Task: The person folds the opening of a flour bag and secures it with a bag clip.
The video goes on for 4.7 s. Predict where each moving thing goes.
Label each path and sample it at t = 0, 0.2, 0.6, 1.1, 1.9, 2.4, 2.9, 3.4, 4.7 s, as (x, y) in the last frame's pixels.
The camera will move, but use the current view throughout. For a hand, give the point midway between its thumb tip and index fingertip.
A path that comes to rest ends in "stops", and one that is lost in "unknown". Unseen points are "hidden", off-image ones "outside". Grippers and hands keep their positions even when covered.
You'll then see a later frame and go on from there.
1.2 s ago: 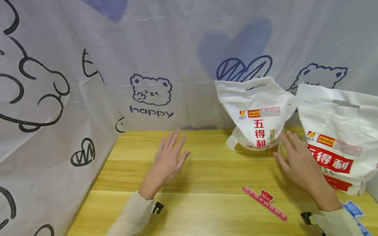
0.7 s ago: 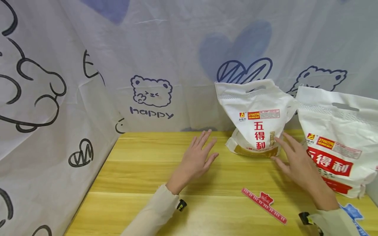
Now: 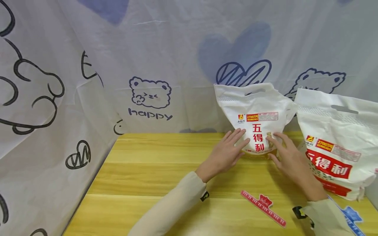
white flour bag with gold base: (256, 123) (256, 123) (254, 125) (254, 125) (250, 127) (236, 131) (228, 135) (218, 142) (206, 155)
left hand: (242, 144) (243, 144) (241, 140) (244, 142) (242, 143) (228, 146) (221, 151) (212, 157) (200, 173)
right hand: (263, 146) (262, 144) (263, 143) (263, 144) (259, 147) (246, 150) (239, 154) (231, 160) (221, 175)

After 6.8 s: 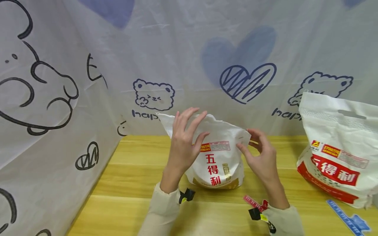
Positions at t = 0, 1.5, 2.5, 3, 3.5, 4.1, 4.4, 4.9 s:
left hand: (206, 123) (205, 130) (201, 128) (195, 130) (190, 131) stops
right hand: (238, 136) (235, 145) (234, 143) (236, 142) (236, 142) (239, 146) (246, 152) (253, 171)

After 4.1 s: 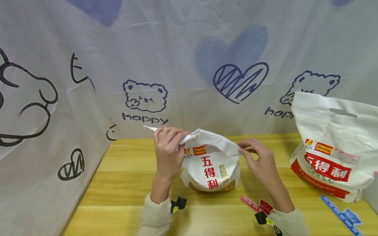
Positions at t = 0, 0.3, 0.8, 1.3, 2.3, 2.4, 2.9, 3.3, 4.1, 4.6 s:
red bag clip: (262, 209) (262, 209) (262, 209) (262, 209) (262, 208) (263, 207) (269, 193) (272, 175) (269, 154) (265, 143)
right hand: (235, 146) (242, 152) (249, 172) (251, 196) (257, 197) (257, 197) (263, 183) (268, 169) (266, 149) (263, 139)

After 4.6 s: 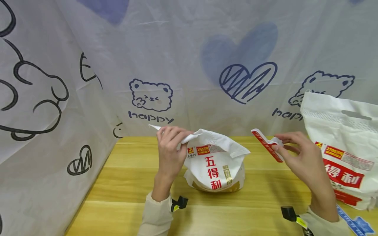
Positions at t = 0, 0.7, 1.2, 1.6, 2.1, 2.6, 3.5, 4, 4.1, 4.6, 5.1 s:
red bag clip: (269, 145) (277, 130) (269, 130) (265, 131) (263, 131) (255, 135) (249, 138) (242, 138) (241, 138) (237, 138) (232, 140)
right hand: (269, 140) (279, 128) (274, 128) (271, 129) (269, 129) (261, 133) (255, 134) (246, 133) (244, 132) (239, 132) (234, 133)

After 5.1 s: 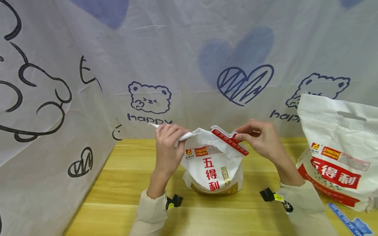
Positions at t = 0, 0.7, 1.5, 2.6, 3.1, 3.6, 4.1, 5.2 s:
white flour bag with gold base: (209, 161) (209, 160) (209, 159) (209, 160) (209, 160) (207, 159) (206, 158) (161, 146)
red bag clip: (230, 141) (221, 142) (220, 142) (146, 122) stops
left hand: (188, 133) (189, 130) (192, 126) (184, 136) (198, 166) (204, 178) (201, 177) (159, 163)
right hand: (232, 134) (224, 134) (222, 136) (232, 142) (226, 170) (224, 178) (223, 173) (179, 158)

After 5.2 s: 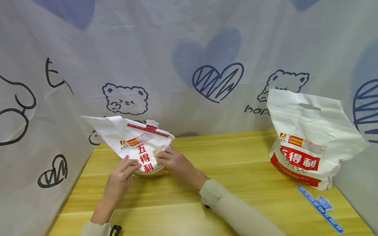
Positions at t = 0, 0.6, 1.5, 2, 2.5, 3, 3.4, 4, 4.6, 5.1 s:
white flour bag with gold base: (141, 147) (124, 144) (115, 142) stops
left hand: (139, 165) (124, 161) (116, 158) (116, 159) (127, 161) (148, 156) (172, 155) (206, 154) (246, 157) (276, 157)
right hand: (159, 158) (144, 155) (137, 153) (138, 154) (147, 154) (171, 151) (200, 150) (236, 153) (271, 157) (299, 163)

